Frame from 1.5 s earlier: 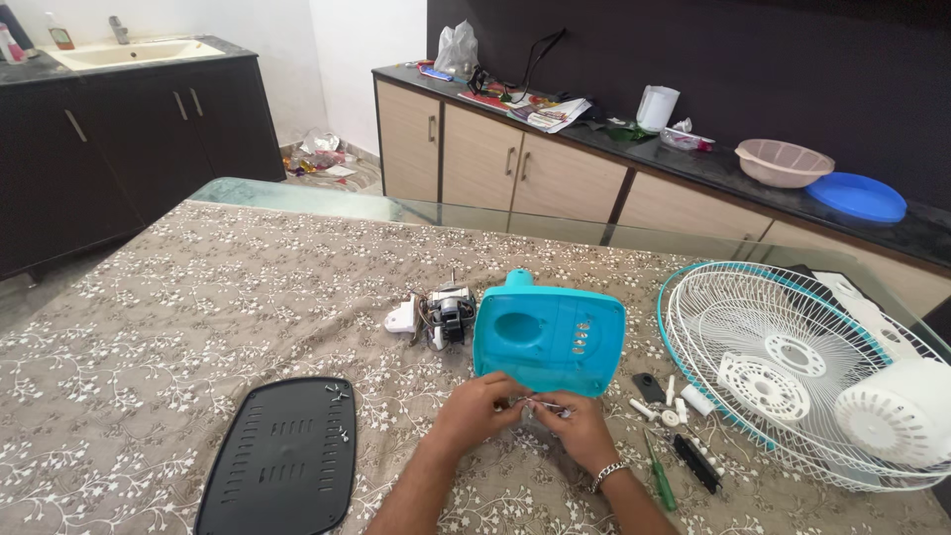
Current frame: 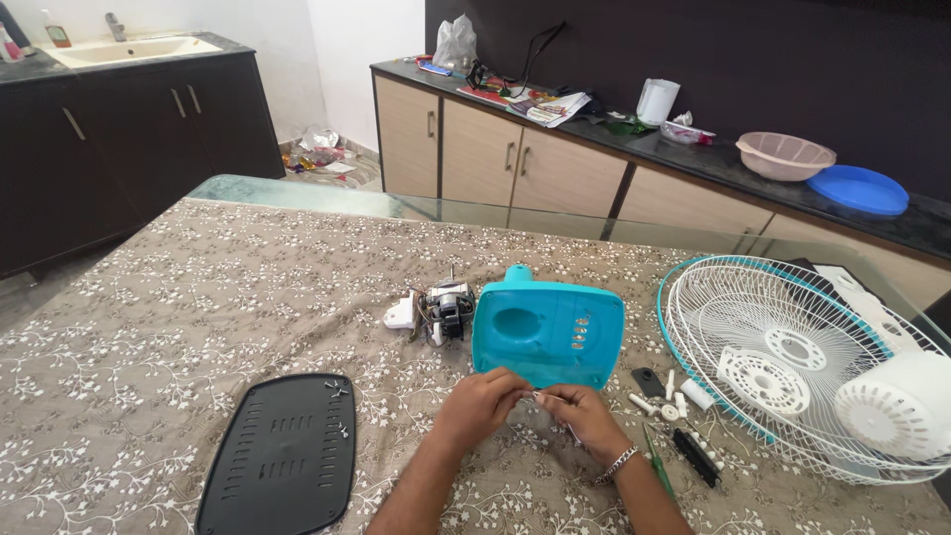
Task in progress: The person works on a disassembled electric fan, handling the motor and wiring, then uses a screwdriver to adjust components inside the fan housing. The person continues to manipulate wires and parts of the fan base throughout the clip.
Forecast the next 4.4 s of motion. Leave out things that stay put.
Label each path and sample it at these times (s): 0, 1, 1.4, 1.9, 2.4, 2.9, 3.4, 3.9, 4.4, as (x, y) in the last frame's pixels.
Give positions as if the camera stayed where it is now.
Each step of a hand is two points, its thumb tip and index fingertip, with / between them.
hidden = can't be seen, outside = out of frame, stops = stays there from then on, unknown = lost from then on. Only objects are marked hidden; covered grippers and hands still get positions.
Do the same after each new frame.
white cylindrical capacitor with wires: (553, 412) (545, 405) (563, 431) (543, 407) (540, 404) (544, 428) stops
right hand: (542, 398)/(534, 401) (534, 404)/(532, 403) (542, 394)/(535, 397) (531, 408)/(530, 401) (530, 405)/(529, 396) (536, 396)/(527, 395) (544, 386)/(534, 388) (565, 379)/(551, 382) (554, 380)/(540, 383)

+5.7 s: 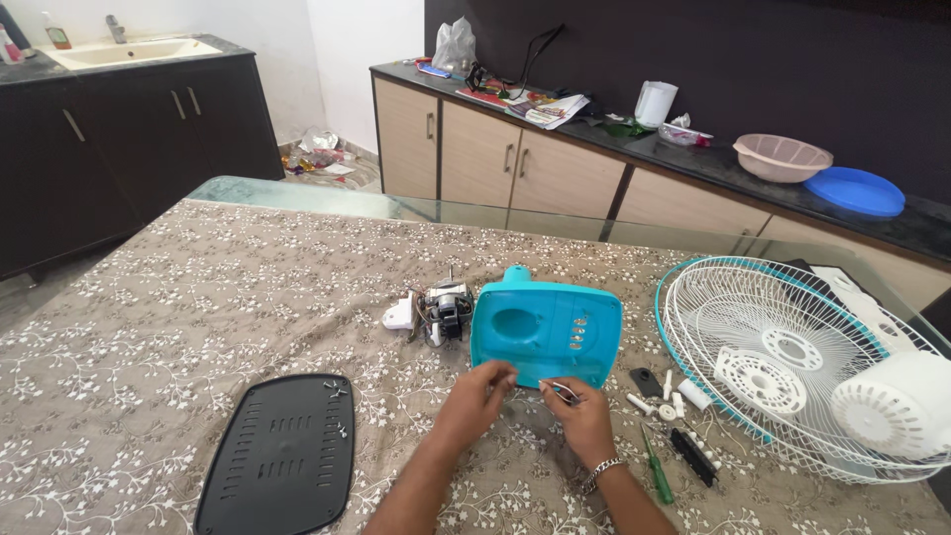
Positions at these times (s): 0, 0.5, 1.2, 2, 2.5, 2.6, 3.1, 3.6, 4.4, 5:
white cylindrical capacitor with wires: (563, 395) (552, 397) (567, 389) (551, 392) (538, 396) (539, 397) (549, 395) (546, 394) (552, 399) (552, 399)
left hand: (513, 378)/(513, 370) (521, 392)/(523, 384) (512, 377)/(513, 368) (508, 370)/(508, 371) (518, 390)/(521, 381) (519, 388)/(521, 381) (505, 371)/(509, 368) (521, 387)/(522, 369) (520, 385)/(517, 383) (523, 386)/(515, 389)

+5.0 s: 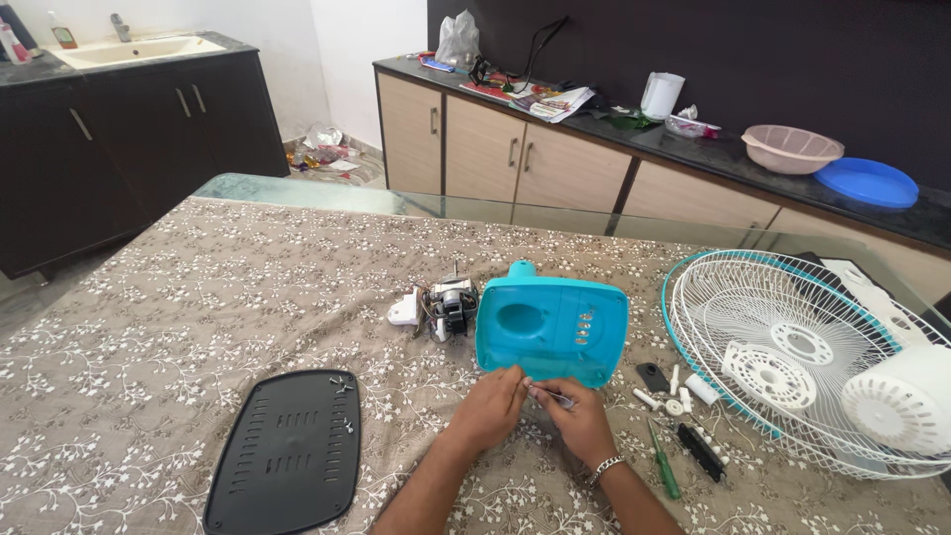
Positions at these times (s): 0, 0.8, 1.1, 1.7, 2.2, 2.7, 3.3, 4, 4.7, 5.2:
white cylindrical capacitor with wires: (556, 397) (570, 429) (540, 399) (572, 436) (542, 402) (569, 437) (544, 404) (564, 435) (563, 436) (543, 394)
left hand: (526, 383)/(518, 387) (524, 396)/(527, 390) (526, 398)/(522, 400) (520, 406)/(522, 398) (519, 396)/(515, 393) (517, 405)/(518, 394) (516, 396)/(512, 399) (517, 396)/(517, 392) (519, 400)/(519, 388) (519, 392)/(519, 386)
right hand: (536, 393)/(534, 385) (541, 388)/(534, 393) (537, 407)/(539, 398) (539, 397)/(540, 408) (532, 406)/(531, 394) (534, 396)/(534, 408) (531, 406)/(532, 396) stops

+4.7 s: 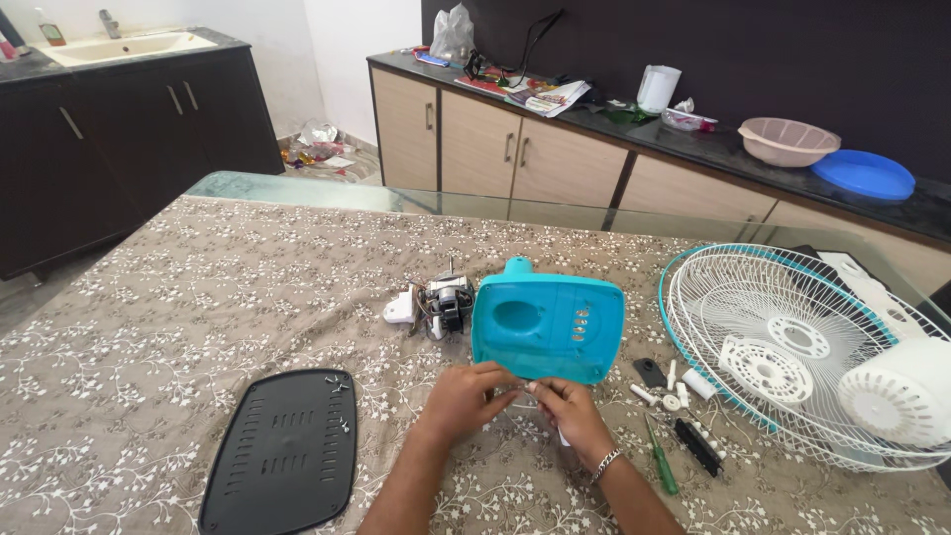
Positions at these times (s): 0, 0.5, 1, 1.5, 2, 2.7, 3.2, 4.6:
white cylindrical capacitor with wires: (562, 432) (542, 391) (544, 394) (546, 394) (541, 397) (542, 395) (540, 404) (544, 396)

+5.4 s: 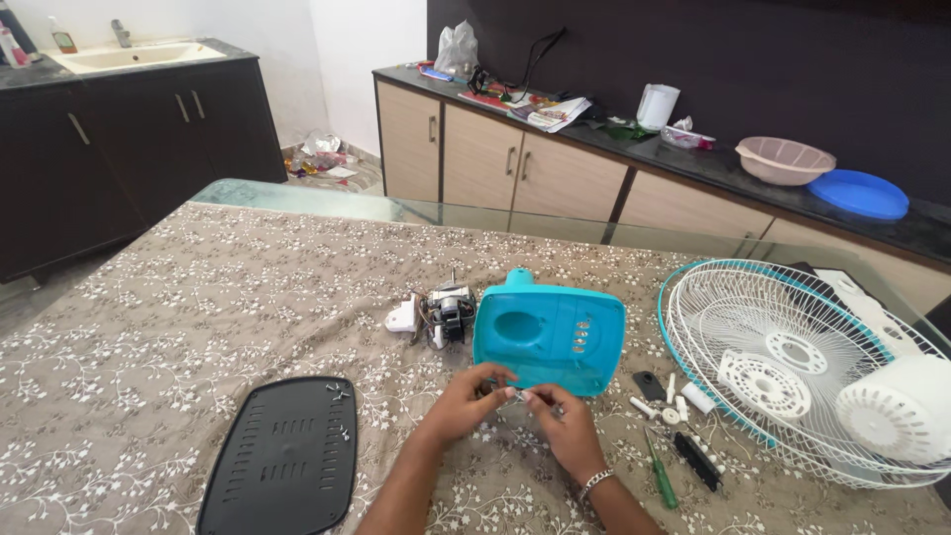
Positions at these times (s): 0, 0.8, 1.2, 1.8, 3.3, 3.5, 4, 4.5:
white cylindrical capacitor with wires: (538, 401) (559, 446) (561, 446) (565, 447) (539, 390) (536, 392) (559, 432) (550, 389)

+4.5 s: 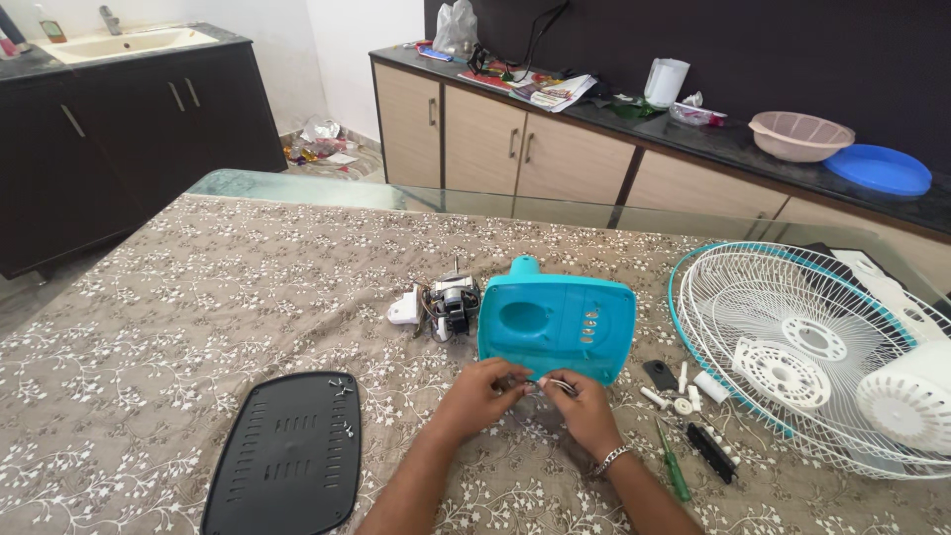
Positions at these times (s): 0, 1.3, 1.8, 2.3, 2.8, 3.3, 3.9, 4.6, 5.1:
white cylindrical capacitor with wires: (559, 386) (571, 434) (542, 393) (556, 423) (545, 415) (561, 419) (538, 389) stops
left hand: (526, 393)/(527, 375) (527, 396)/(528, 386) (518, 385)/(519, 383) (534, 388)/(538, 380) (529, 373)/(529, 373) (533, 380)/(533, 375) (528, 386)/(527, 380) stops

